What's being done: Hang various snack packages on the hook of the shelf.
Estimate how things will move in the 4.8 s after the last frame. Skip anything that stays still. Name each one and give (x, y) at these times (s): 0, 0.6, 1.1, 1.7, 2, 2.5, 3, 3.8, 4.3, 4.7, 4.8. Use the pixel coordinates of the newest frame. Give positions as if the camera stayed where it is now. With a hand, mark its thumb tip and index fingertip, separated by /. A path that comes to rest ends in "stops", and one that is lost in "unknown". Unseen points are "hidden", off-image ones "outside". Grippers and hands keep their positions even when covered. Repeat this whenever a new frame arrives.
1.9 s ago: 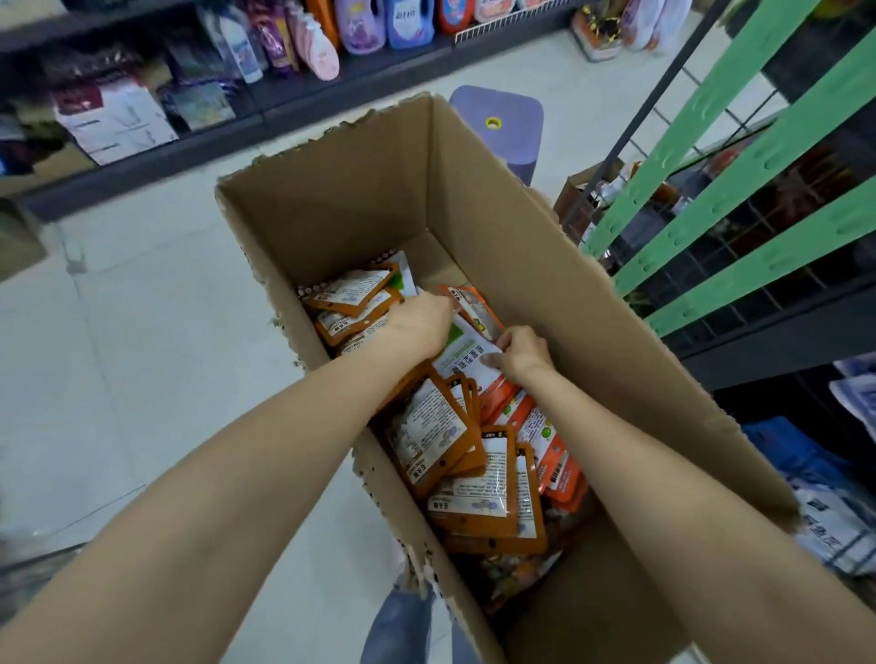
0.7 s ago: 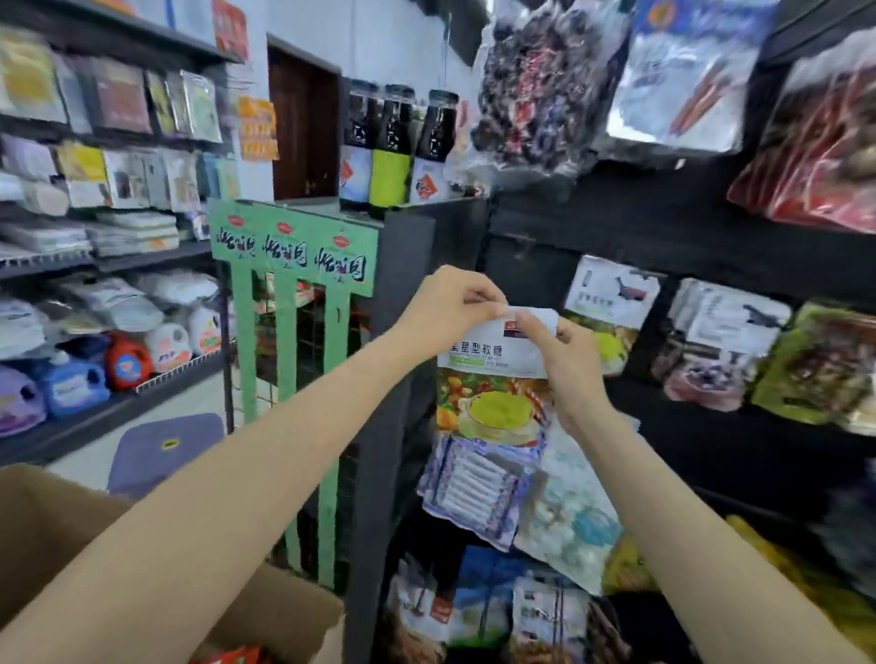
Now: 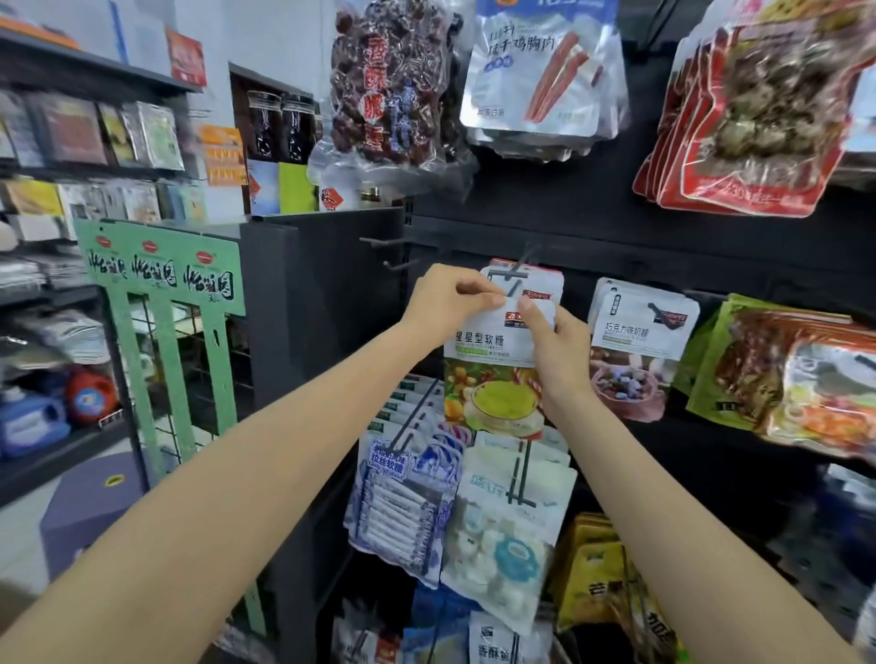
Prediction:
white and green soft candy pouch: (498, 367) (514, 331) (503, 310) stops
white and green soft candy pouch: outside outside outside outside outside outside outside outside (292, 396) (483, 374) (494, 374)
left hand: (503, 298)/(504, 292) (482, 346)/(500, 289) (456, 341)/(461, 308) (22, 549)/(35, 541) outside outside outside outside (301, 318)/(303, 318) (497, 300)/(495, 297) (507, 300)/(505, 295)
right hand: (520, 295)/(515, 323) (530, 313)/(529, 292) (485, 348)/(477, 331) (85, 536)/(71, 548) outside outside outside outside (319, 320)/(306, 329) (512, 294)/(506, 301) (521, 293)/(515, 300)

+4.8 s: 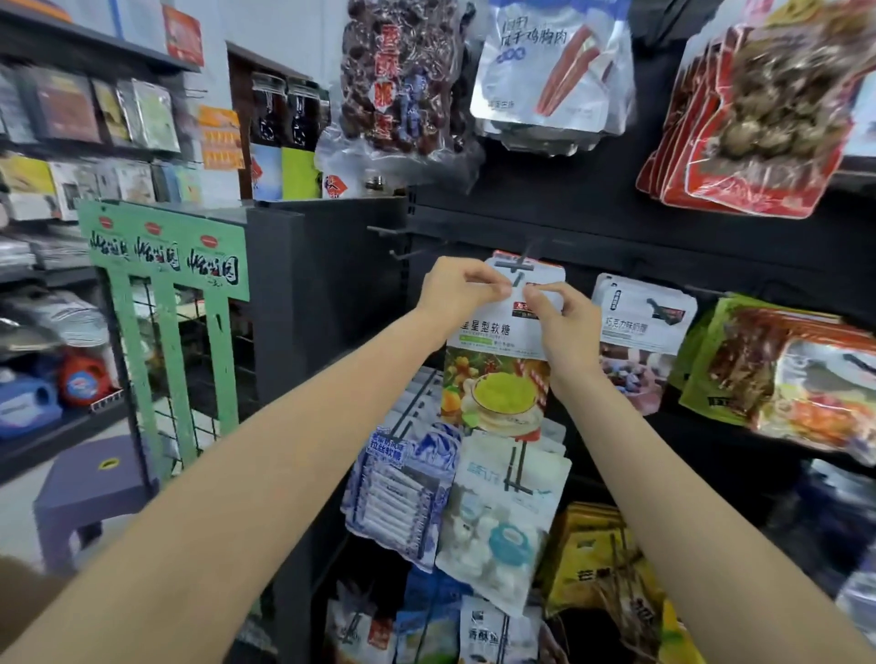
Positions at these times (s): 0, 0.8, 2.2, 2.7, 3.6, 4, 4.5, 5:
white and green soft candy pouch: (498, 363) (508, 325) hidden hidden hidden (518, 289) stops
white and green soft candy pouch: hidden hidden outside outside outside (177, 418) (484, 366) (503, 364)
left hand: (513, 291)/(511, 286) (476, 324)/(496, 270) outside outside outside (158, 338)/(158, 348) (484, 286)/(483, 288) (502, 287)/(506, 286)
right hand: (527, 285)/(521, 291) (529, 317)/(527, 296) outside outside outside (179, 343)/(184, 380) (505, 279)/(508, 317) (533, 295)/(521, 314)

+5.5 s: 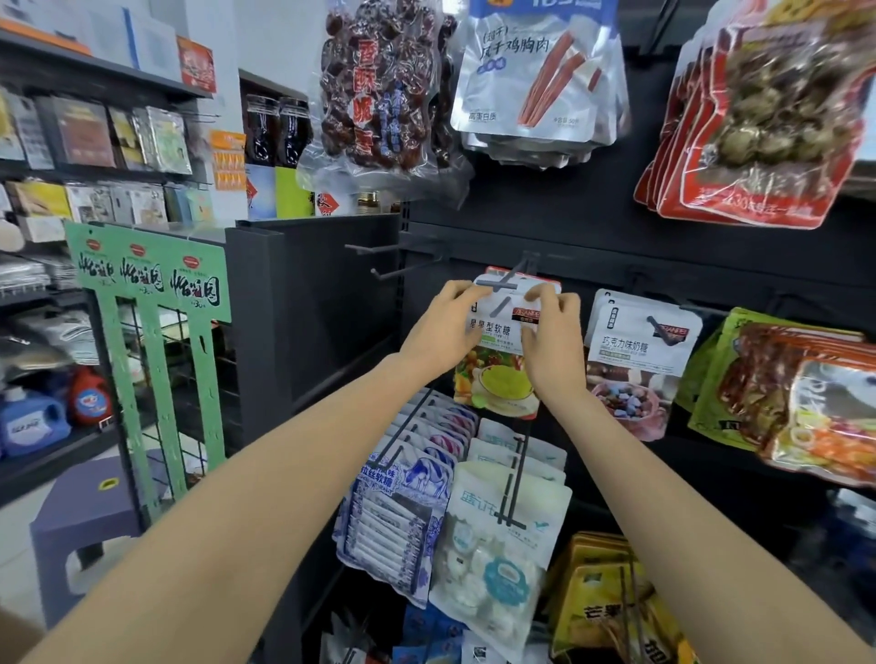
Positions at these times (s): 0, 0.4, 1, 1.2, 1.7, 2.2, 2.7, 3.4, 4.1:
left hand: (477, 328)/(486, 286) (471, 326)/(483, 282) (150, 483)/(143, 494) outside outside outside outside outside outside
right hand: (532, 325)/(527, 299) (530, 341)/(530, 305) (179, 490)/(181, 482) outside/(7, 616) outside outside outside outside (0, 474)/(22, 467)

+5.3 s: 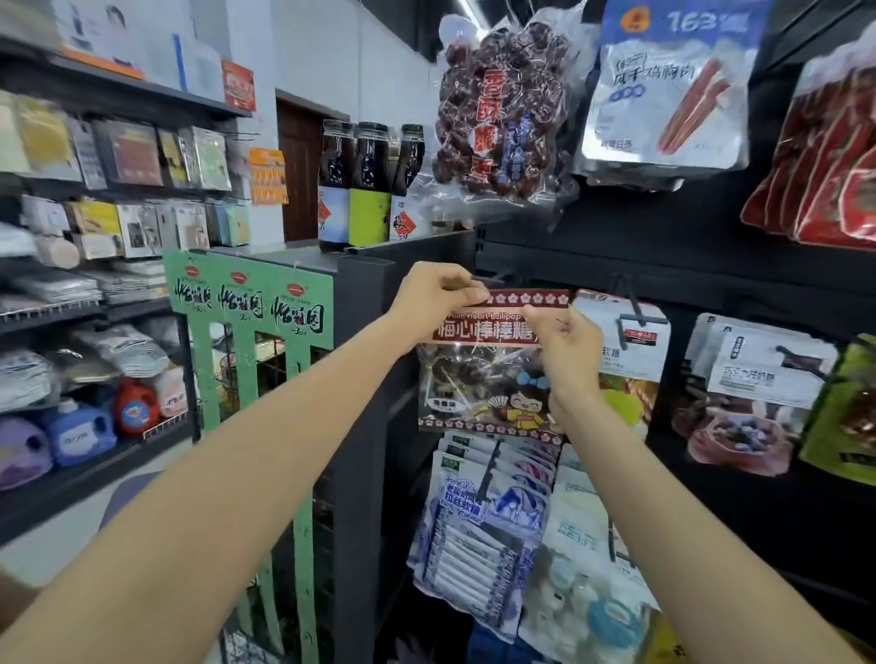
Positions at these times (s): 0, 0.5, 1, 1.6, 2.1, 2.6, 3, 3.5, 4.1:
brown-trimmed lollipop bag: (493, 364) (494, 367) (499, 341) (496, 331) (508, 342) (510, 333) stops
left hand: (487, 291)/(485, 293) (462, 307)/(472, 280) (487, 323)/(463, 300) (482, 321)/(461, 311) (486, 315)/(475, 264) (462, 365)/(465, 351) (253, 490)/(254, 495) outside outside
right hand: (524, 304)/(529, 321) (536, 315)/(539, 322) (527, 331)/(545, 267) (538, 311)/(549, 285) (531, 311)/(535, 282) (516, 373)/(509, 343) (290, 490)/(278, 488) outside/(35, 653) (9, 634)/(25, 644)

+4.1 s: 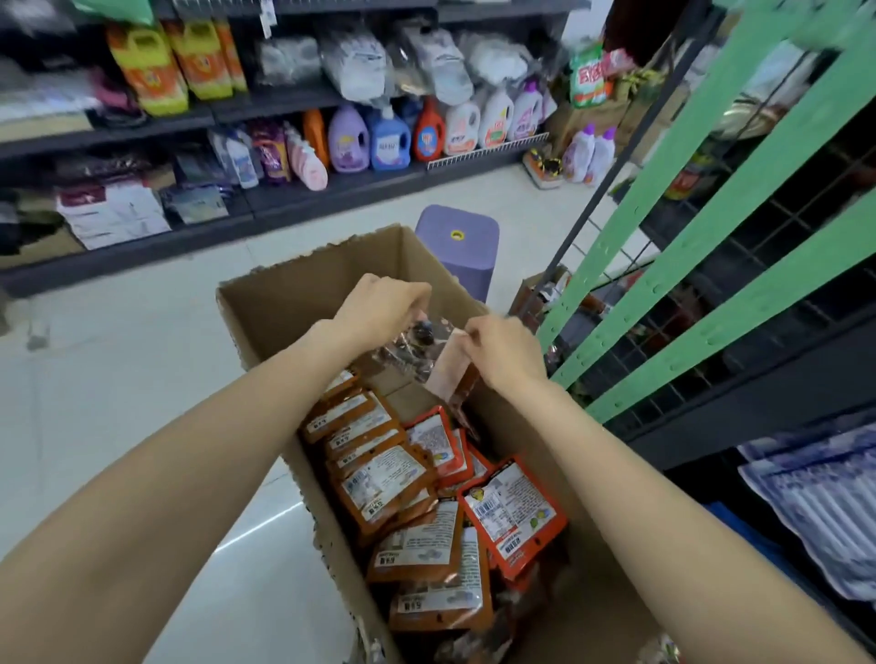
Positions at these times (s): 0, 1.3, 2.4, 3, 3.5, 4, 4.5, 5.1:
brown-trimmed lollipop bag: (435, 359) outside outside outside outside stops
left hand: (412, 302)/(411, 309) outside outside outside outside (799, 359)/(759, 352) (443, 430)/(414, 406) (388, 449)/(360, 385)
right hand: (467, 328)/(471, 341) outside outside outside outside outside/(866, 386) (487, 436)/(478, 422) (440, 446)/(453, 393)

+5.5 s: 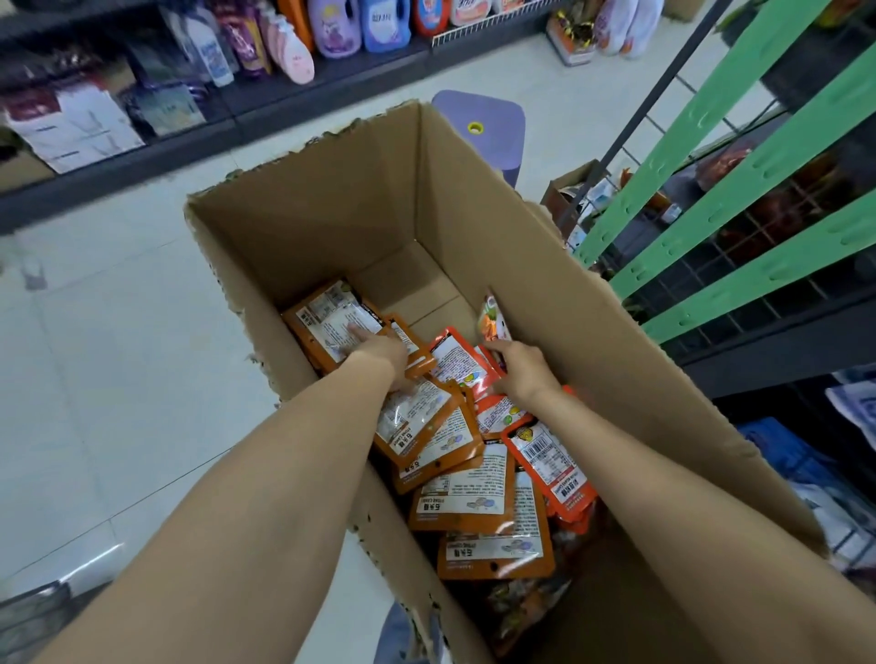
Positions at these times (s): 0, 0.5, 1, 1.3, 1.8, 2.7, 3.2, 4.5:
small orange bag of colorful candy: (493, 324) (483, 305) (507, 275) (717, 273) hidden hidden hidden hidden
left hand: (410, 377)/(380, 330) (410, 337)/(400, 341) (504, 242)/(475, 206) (715, 196)/(703, 150) unknown
right hand: (490, 386)/(484, 339) (491, 338)/(465, 313) (539, 278)/(544, 216) (799, 248)/(808, 238) unknown

